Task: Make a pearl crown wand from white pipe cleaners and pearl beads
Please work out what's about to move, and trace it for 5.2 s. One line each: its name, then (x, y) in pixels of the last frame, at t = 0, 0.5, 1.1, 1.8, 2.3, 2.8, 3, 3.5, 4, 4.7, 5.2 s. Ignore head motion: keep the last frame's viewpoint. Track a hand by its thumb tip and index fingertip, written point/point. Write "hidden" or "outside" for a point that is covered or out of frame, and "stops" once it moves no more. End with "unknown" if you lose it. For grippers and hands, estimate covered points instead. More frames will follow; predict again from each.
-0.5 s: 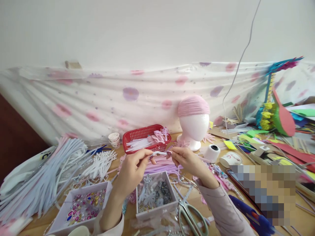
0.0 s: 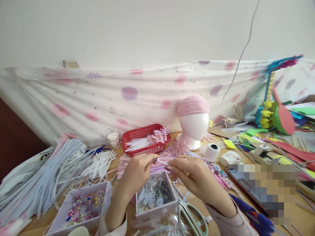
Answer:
white pipe cleaner: (162, 163) (165, 156) (160, 163) (162, 155) (155, 157) (169, 160) (158, 151) (164, 163) (157, 151) (167, 159) (160, 159)
left hand: (150, 160)/(161, 159) (157, 169)/(159, 173) (153, 160)/(157, 161) (156, 161)/(156, 167) (143, 152)/(148, 148) (157, 173)/(158, 177) (149, 156)/(150, 157) (151, 167)/(163, 168) (150, 156)/(151, 160) (159, 171)/(162, 176) (151, 159)/(157, 161)
right hand: (170, 167)/(171, 178) (173, 144)/(176, 154) (174, 173)/(171, 182) (168, 149)/(172, 160) (170, 168)/(177, 180) (175, 144)/(180, 157) (167, 152)/(172, 163) (175, 156)/(181, 170) (167, 153)/(173, 164) (174, 146)/(180, 159) (168, 164)/(176, 178)

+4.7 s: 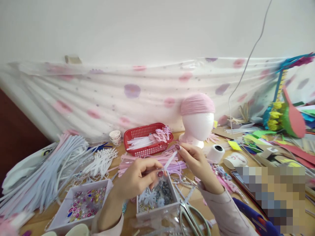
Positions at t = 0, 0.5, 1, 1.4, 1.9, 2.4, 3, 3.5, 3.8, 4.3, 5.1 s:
white pipe cleaner: (170, 160) (163, 159) (161, 150) (170, 169) (161, 158) (159, 154) (160, 154) (167, 160) (162, 157) (162, 155) (167, 161)
left hand: (161, 171)/(164, 177) (153, 159)/(159, 161) (155, 153)/(158, 158) (157, 176)/(163, 184) (155, 162)/(161, 166) (150, 154)/(156, 155) (152, 156)/(159, 156) (158, 166)/(164, 176) (154, 159)/(163, 156) (155, 159)/(161, 159) (159, 165)/(167, 167)
right hand: (178, 147)/(183, 160) (171, 164)/(179, 180) (169, 150)/(174, 162) (173, 158)/(183, 172) (172, 164)/(183, 179) (167, 164)/(178, 177) (170, 159)/(177, 173) (174, 154)/(180, 168) (170, 165)/(182, 179) (170, 161)/(177, 175) (175, 162)/(186, 177)

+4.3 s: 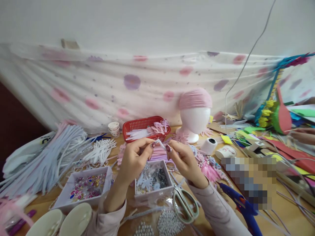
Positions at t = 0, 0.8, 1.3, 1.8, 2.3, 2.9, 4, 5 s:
white pipe cleaner: (160, 143) (165, 148) (163, 143) (169, 155) (165, 145) (162, 165) (165, 159) (164, 154)
left hand: (154, 146)/(160, 146) (158, 152)/(165, 154) (159, 145)/(164, 147) (160, 160)/(168, 165) (168, 152)/(165, 158) (166, 160)/(171, 171) (160, 163)/(166, 172) (139, 162)/(148, 164)
right hand: (168, 148)/(174, 160) (173, 148)/(182, 161) (170, 146)/(175, 158) (172, 145)/(180, 157) (171, 149)/(166, 136) (169, 153)/(168, 156) (176, 154)/(175, 159) (182, 145)/(177, 147)

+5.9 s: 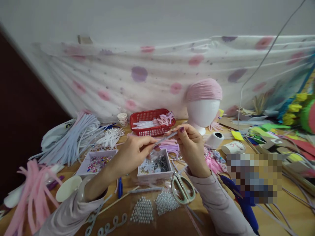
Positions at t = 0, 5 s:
right hand: (180, 127)/(175, 132) (247, 184)/(265, 173)

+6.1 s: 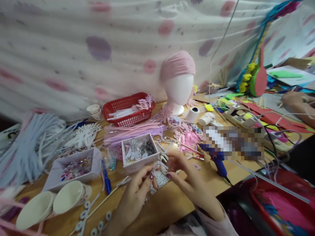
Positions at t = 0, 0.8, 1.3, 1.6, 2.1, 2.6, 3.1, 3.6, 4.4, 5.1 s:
white pipe cleaner: (156, 168) (149, 167) (151, 185) (153, 172) (151, 165) (152, 174) (153, 168) (151, 169) (153, 180) (152, 170)
left hand: (155, 174)/(158, 170) (141, 173)/(148, 169) (153, 180)/(155, 198) (152, 177)/(155, 188) (146, 168)/(151, 164) (153, 172)/(158, 182) (146, 173)/(153, 170) (143, 175)/(151, 168) (151, 183)/(153, 196) (144, 172)/(147, 180)
right hand: (171, 171)/(167, 161) (154, 161)/(154, 169) (158, 170)/(158, 178) (154, 167)/(158, 172) (153, 160)/(155, 167) (156, 168)/(158, 173) (154, 168)/(156, 169) (154, 167)/(154, 173) (155, 171)/(159, 175) (156, 166)/(158, 172)

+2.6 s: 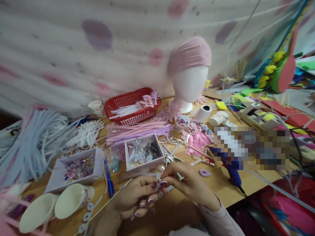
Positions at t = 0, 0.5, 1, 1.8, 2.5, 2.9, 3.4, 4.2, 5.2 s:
white pipe cleaner: (157, 184) (158, 177) (156, 178) (159, 192) (157, 178) (148, 178) (142, 174) (147, 174) (147, 187)
left hand: (159, 183)/(164, 192) (150, 182)/(159, 180) (147, 184)/(157, 177) (157, 195)/(158, 209) (148, 179)/(151, 187) (130, 183)/(131, 186) (132, 172)/(135, 170) (124, 168)/(129, 166) (137, 171)/(144, 168)
right hand: (162, 178)/(164, 183) (160, 178)/(161, 177) (160, 177)/(160, 182) (161, 183)/(166, 185) (162, 175)/(164, 180) (170, 172)/(170, 175) (165, 177)/(167, 182) (169, 176)/(171, 182) (155, 193)/(161, 204)

